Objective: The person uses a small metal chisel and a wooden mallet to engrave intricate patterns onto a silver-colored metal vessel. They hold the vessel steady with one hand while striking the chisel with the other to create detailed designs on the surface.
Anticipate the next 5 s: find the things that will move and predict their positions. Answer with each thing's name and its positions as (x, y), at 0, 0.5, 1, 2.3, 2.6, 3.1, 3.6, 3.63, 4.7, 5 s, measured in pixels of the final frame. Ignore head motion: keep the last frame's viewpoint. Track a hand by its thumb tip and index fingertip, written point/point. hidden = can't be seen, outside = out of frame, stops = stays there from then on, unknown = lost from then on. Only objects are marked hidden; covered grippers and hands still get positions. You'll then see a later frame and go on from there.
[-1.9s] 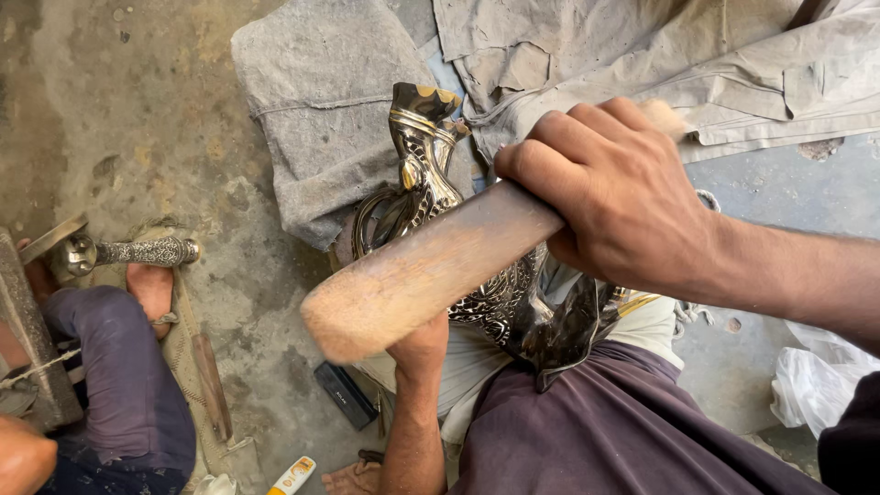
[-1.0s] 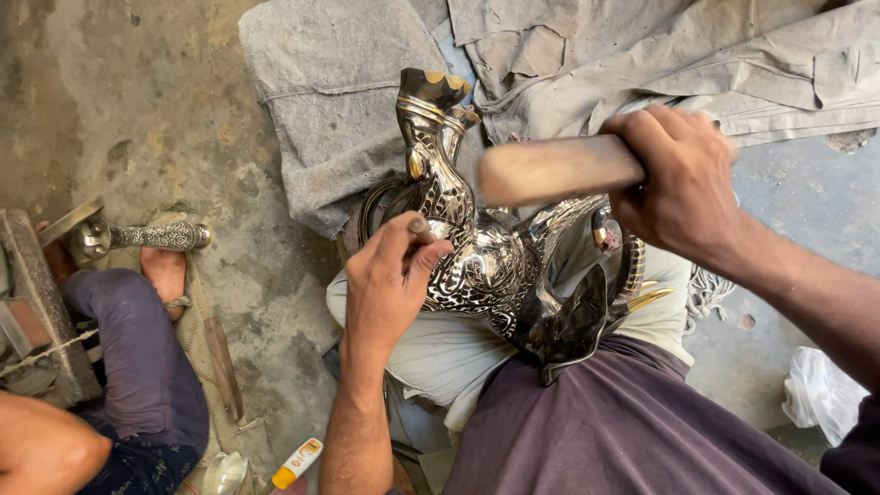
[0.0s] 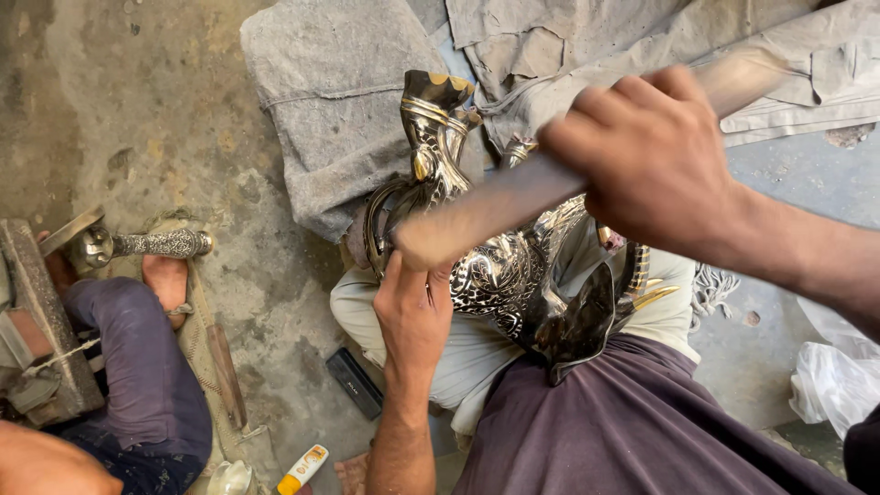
flat wooden mallet stick: (591, 161) (590, 157) (560, 148) (585, 156) (590, 149) (624, 155) (719, 192) (716, 193) (703, 181) (706, 180)
small metal chisel: (442, 239) (435, 241) (452, 246) hidden (458, 247) (426, 263) (354, 348) (357, 345) (375, 325) (376, 307)
left hand: (446, 255)/(433, 239) (457, 252)/(437, 243) (472, 251)/(453, 238) (470, 249)/(461, 233) (475, 248)/(459, 235) (445, 262)/(432, 256) (368, 340)/(354, 339) (369, 338)/(356, 336) (381, 321)/(375, 315) (389, 306)/(379, 297)
right hand: (577, 154)/(558, 139) (623, 175)/(594, 116) (569, 174)/(561, 134) (572, 138)/(570, 131) (582, 146)/(570, 131) (606, 147)/(598, 138) (682, 200)/(693, 203) (679, 201)/(691, 204) (669, 189)/(694, 181) (671, 190)/(695, 179)

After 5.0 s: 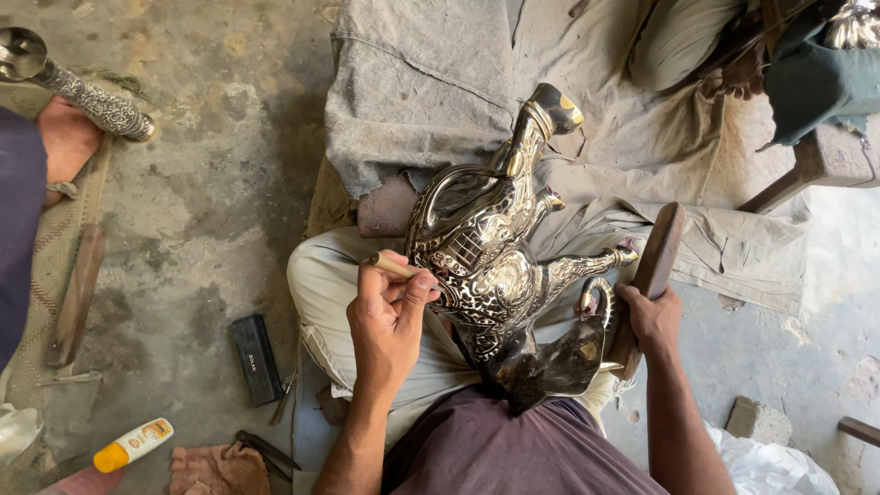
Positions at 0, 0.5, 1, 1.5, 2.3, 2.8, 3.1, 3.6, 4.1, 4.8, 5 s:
flat wooden mallet stick: (646, 289) (650, 286) (734, 168) (578, 82) (612, 121) (600, 110) (597, 111) (559, 96) (611, 102) (528, 85) (540, 59)
small metal chisel: (404, 272) (413, 256) (475, 191) (483, 187) (477, 190) (476, 184) (474, 186) (470, 187) (469, 188) (461, 186) (459, 184)
left hand: (424, 275)/(408, 264) (436, 257)/(418, 248) (498, 199)/(471, 191) (505, 201)/(478, 192) (499, 197)/(472, 198) (501, 196)/(472, 196) (499, 196)/(470, 200) (498, 199)/(469, 200) (496, 199)/(467, 205) (490, 196)/(460, 203) (486, 193)/(459, 200)
right hand: (623, 286)/(636, 286) (628, 285)/(638, 287) (677, 229)/(726, 178) (637, 130)/(624, 63) (615, 114)/(556, 83) (615, 117)/(572, 79) (613, 103)/(559, 68) (611, 107)/(572, 64) (593, 87)/(561, 69) (573, 95)/(539, 48) (609, 75)/(570, 19)

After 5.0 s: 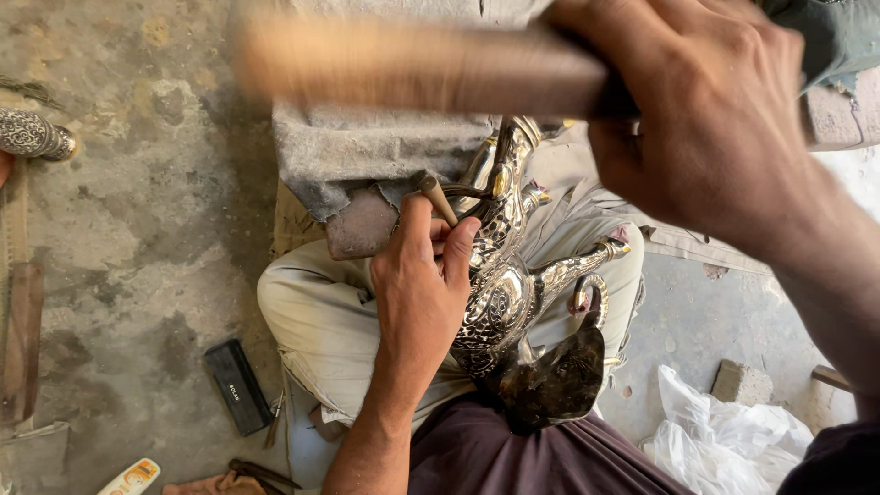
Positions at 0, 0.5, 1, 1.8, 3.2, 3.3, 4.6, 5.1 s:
flat wooden mallet stick: (536, 71) (589, 85) (598, 88) (663, 207) (607, 274) (646, 264) (660, 251) (619, 270)
small metal chisel: (444, 208) (442, 206) (447, 208) (447, 195) (547, 250) (549, 242) (548, 234) (541, 242)
left hand: (477, 217)/(445, 224) (475, 218)/(444, 227) (478, 217)/(444, 224) (476, 210)/(451, 201) (510, 245)/(561, 232) (510, 242)/(561, 229) (514, 234)/(548, 226) (503, 239)/(548, 230)
right hand: (618, 89)/(575, 26) (598, 67)/(555, 53) (599, 77)/(563, 59) (669, 231)/(677, 185) (611, 295)/(625, 267) (613, 292)/(628, 268) (617, 288)/(618, 274) (624, 284)/(635, 260)

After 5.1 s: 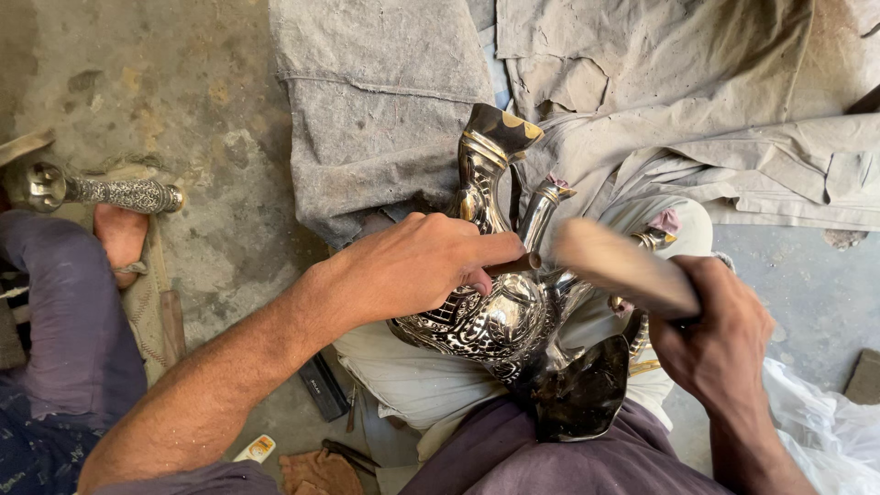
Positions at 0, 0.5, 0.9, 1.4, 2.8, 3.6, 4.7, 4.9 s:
flat wooden mallet stick: (646, 279) (665, 224) (591, 158) (669, 174) (632, 211) (633, 158) (581, 211) (628, 159)
small metal chisel: (506, 265) (393, 248) (419, 252) (466, 213) (409, 251) (450, 252) (410, 285) (443, 265)
left hand: (463, 265)/(513, 251) (421, 247)/(400, 246) (446, 252)/(424, 266) (472, 235)/(463, 210) (437, 253)/(418, 247) (472, 267)/(452, 253) (440, 276)/(424, 268) (464, 269)/(438, 250)
right hand: (652, 295)/(667, 266) (654, 285)/(691, 222) (645, 191)/(605, 102) (685, 185)/(637, 138) (630, 210)/(593, 142) (634, 161)/(602, 126) (588, 198)/(567, 163) (637, 158)/(604, 115)

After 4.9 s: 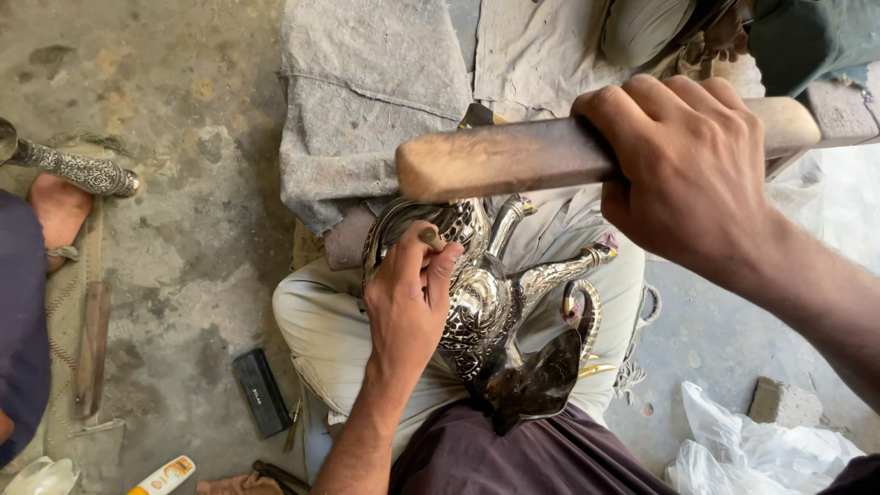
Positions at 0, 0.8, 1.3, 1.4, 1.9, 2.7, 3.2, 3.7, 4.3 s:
flat wooden mallet stick: (608, 146) (608, 174) (610, 161) (609, 138) (622, 132) (619, 177) (642, 146) (627, 192) (631, 169)
small metal chisel: (436, 243) (453, 232) (459, 213) (462, 215) (461, 216) (469, 216) (456, 225) (478, 231) (483, 224)
left hand: (456, 248)/(432, 229) (467, 240)/(449, 215) (475, 236)/(459, 200) (477, 236)/(461, 202) (477, 232)/(459, 201) (484, 225)/(465, 196) (478, 236)/(458, 217) (487, 243)/(480, 211) (487, 244)/(485, 206)
right hand: (614, 147)/(593, 108) (610, 178)/(590, 154) (622, 173)/(603, 139) (616, 168)/(603, 118) (609, 166)/(606, 124) (626, 179)/(612, 149) (600, 181)/(618, 127) (621, 190)/(618, 167) (622, 186)/(625, 165)

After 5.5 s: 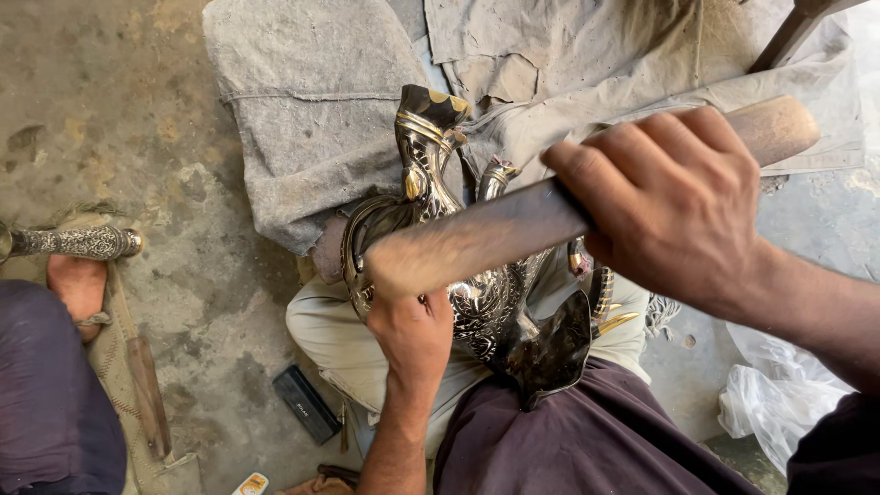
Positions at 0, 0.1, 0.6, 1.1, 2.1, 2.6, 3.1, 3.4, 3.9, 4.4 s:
flat wooden mallet stick: (591, 199) (573, 213) (664, 188) (650, 239) (615, 250) (597, 249) (627, 217) (649, 173) (600, 232) (594, 223)
small metal chisel: hidden hidden (421, 284) (476, 228) (509, 227) (504, 222) (472, 212) (483, 216) (498, 222) (491, 217)
left hand: (435, 272)/(419, 259) (448, 276)/(436, 264) (437, 267)/(421, 262) (481, 254)/(478, 205) (496, 246)/(505, 213) (487, 236)/(499, 211) (475, 238)/(472, 198) (474, 238)/(480, 202) (475, 238)/(490, 220) (478, 240)/(487, 206)
right hand: (559, 178)/(560, 151) (540, 200)/(539, 171) (586, 191)/(604, 172) (628, 292)/(650, 252) (627, 280)/(638, 233) (609, 283)/(613, 242) (631, 263)/(642, 211) (624, 237)/(644, 191) (606, 283)/(608, 233) (620, 251)/(617, 212)

